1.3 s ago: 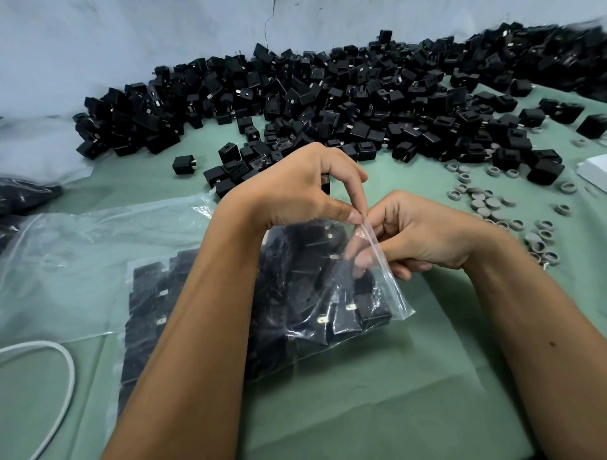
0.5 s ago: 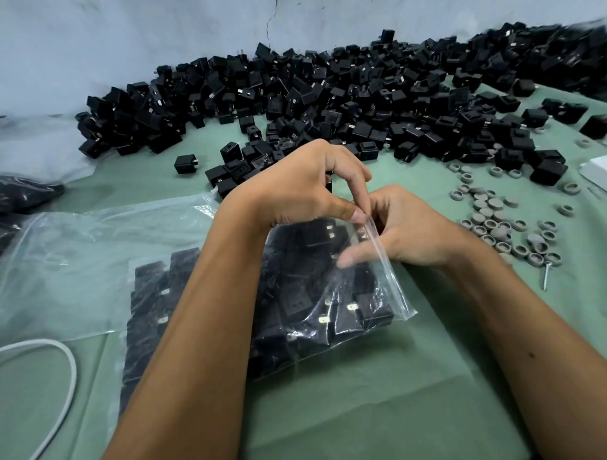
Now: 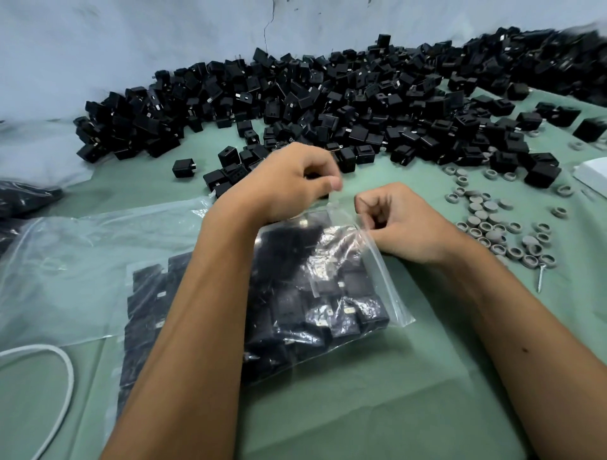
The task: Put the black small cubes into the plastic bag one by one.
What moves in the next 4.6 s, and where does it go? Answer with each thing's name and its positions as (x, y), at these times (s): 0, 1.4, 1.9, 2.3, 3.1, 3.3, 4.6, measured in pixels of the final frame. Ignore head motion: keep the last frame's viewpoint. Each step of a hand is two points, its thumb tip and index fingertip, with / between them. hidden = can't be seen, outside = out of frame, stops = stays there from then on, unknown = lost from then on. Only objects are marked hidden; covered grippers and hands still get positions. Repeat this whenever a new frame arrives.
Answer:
small black plug cube: hidden (351, 184) (369, 185) (382, 198) (363, 242) hidden hidden
left hand: (338, 180)/(341, 188) (290, 193)/(310, 194) (315, 184)/(346, 188) (323, 204)/(363, 214) (356, 224)/(356, 217) (353, 223)/(354, 217) (290, 201)/(292, 196)
right hand: (344, 243)/(370, 238) (345, 196)/(352, 188) (354, 199)/(358, 165) (355, 197)/(363, 197) (363, 258)/(344, 242) (362, 246)/(354, 237) (346, 197)/(360, 207)

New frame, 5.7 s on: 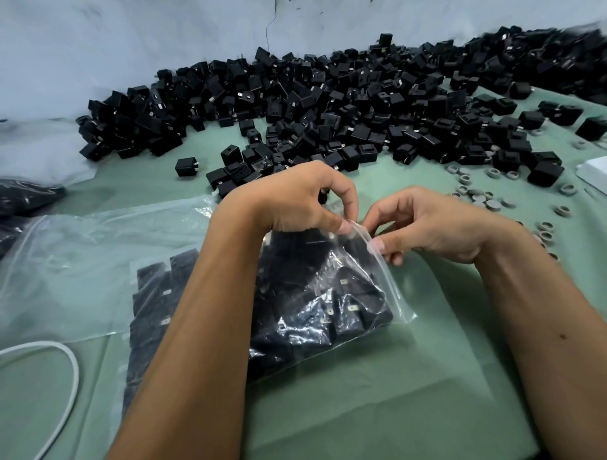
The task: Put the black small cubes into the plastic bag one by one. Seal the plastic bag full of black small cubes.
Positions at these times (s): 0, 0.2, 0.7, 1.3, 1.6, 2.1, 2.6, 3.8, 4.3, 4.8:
clear zip bag of black cubes: (259, 307) (258, 307) (257, 305) (264, 302) (274, 307) (276, 340) (295, 346) (312, 344) (320, 346) (322, 345)
small black plug cube: (364, 248) (362, 250) (349, 269) hidden hidden hidden hidden hidden hidden hidden
left hand: (356, 232)/(354, 225) (356, 224)/(354, 216) (356, 223)/(356, 216) (354, 214)/(347, 234) (365, 210)/(345, 236) (336, 202)/(292, 222) (321, 212)/(317, 223) (327, 227)/(313, 229) (335, 227)/(331, 228) (337, 223)/(326, 232)
right hand: (375, 253)/(362, 243) (369, 255)/(356, 247) (357, 260)/(356, 259) (362, 249)/(374, 258) (364, 237)/(380, 245) (325, 204)/(338, 214) (329, 210)/(350, 229) (338, 219)/(342, 207) (339, 221)/(346, 205) (340, 221)/(354, 203)

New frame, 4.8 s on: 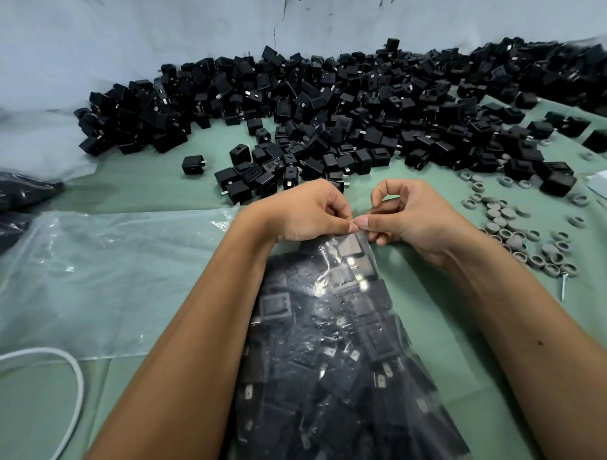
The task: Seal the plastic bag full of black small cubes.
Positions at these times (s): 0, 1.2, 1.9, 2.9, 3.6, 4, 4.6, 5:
clear zip bag of black cubes: (334, 353) (329, 359) (333, 357) (335, 359) (336, 365) (334, 370) stops
left hand: (354, 228)/(342, 237) (332, 242)/(326, 248) (333, 239)/(332, 245) (308, 246)/(304, 252) (293, 253)/(292, 264) (287, 247)/(278, 264) (284, 259)/(273, 261) (278, 251)/(269, 259)
right hand: (357, 226)/(372, 208) (346, 231)/(356, 209) (344, 240)/(337, 224) (331, 243)/(326, 221) (323, 246)/(319, 229) (307, 251)/(299, 235) (315, 249)/(318, 235) (304, 251)/(313, 259)

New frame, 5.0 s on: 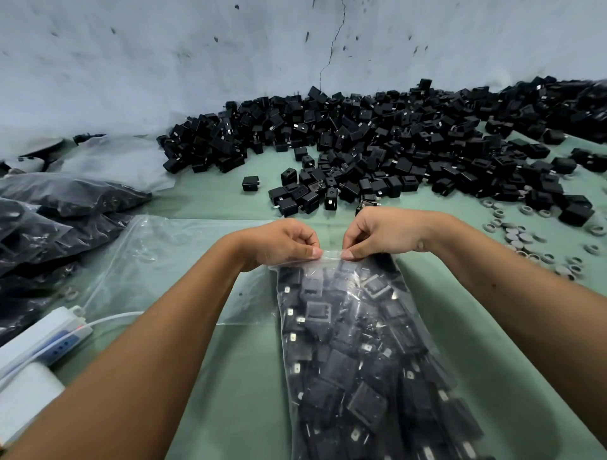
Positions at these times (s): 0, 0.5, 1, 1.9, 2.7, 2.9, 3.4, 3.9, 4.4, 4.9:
clear zip bag of black cubes: (364, 357) (365, 358) (365, 360) (363, 357) (365, 360) (363, 357) (365, 341) (362, 337) stops
left hand: (321, 255)/(313, 261) (328, 258)/(327, 264) (328, 258)/(326, 269) (334, 259)/(325, 264) (318, 265)/(312, 265) (317, 262)/(312, 262) (302, 263)/(301, 250) (282, 255)/(278, 245) (285, 254)/(280, 243) (288, 255)/(284, 246)
right hand: (342, 257)/(349, 263) (335, 256)/(342, 264) (339, 252)/(350, 262) (343, 252)/(346, 257) (330, 255)/(338, 261) (329, 259)/(335, 263) (315, 262)/(318, 260) (317, 256)/(321, 256) (287, 254)/(294, 256) (291, 252)/(297, 254)

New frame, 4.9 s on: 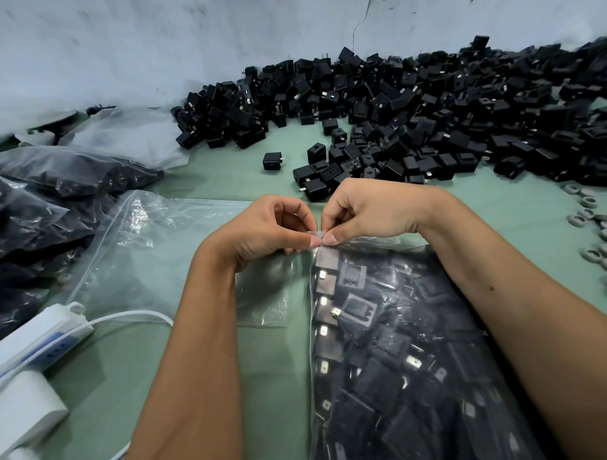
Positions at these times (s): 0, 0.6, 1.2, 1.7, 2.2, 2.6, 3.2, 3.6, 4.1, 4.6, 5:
clear zip bag of black cubes: (408, 353) (404, 352) (394, 347) (389, 347) (389, 347) (389, 347) (383, 337) stops
left hand: (318, 247)/(313, 236) (322, 244)/(318, 234) (324, 242)/(317, 246) (327, 241)/(318, 246) (346, 241)/(343, 244) (344, 244)/(341, 246) (345, 240)/(344, 239) (359, 235)/(354, 235) (363, 231)/(355, 234) (377, 228)/(372, 234) (381, 227)/(375, 233)
right hand: (321, 244)/(329, 247) (325, 242)/(331, 246) (334, 240)/(337, 243) (350, 233)/(355, 242) (347, 235)/(356, 237) (352, 238)/(357, 244) (359, 232)/(363, 236) (360, 228)/(367, 234) (359, 229)/(366, 233) (370, 226)/(378, 230) (402, 220)/(409, 224)

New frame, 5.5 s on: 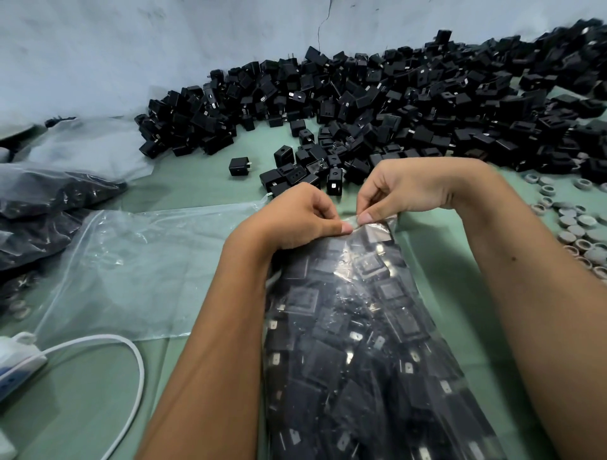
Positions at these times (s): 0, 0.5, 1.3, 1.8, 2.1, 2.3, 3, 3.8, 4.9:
left hand: (353, 230)/(340, 235) (339, 229)/(335, 235) (317, 234)/(311, 236) (309, 234)/(303, 236) (308, 232)/(303, 236) (306, 232)/(298, 235) (298, 228)/(292, 232) (297, 228)/(294, 230) (307, 224)/(298, 232)
right hand: (356, 224)/(360, 226) (342, 230)/(342, 230) (334, 230)/(337, 232) (322, 230)/(327, 235) (320, 230)/(324, 235) (312, 231)/(315, 236) (304, 226)/(310, 232) (297, 227)/(304, 233) (361, 214)/(376, 226)

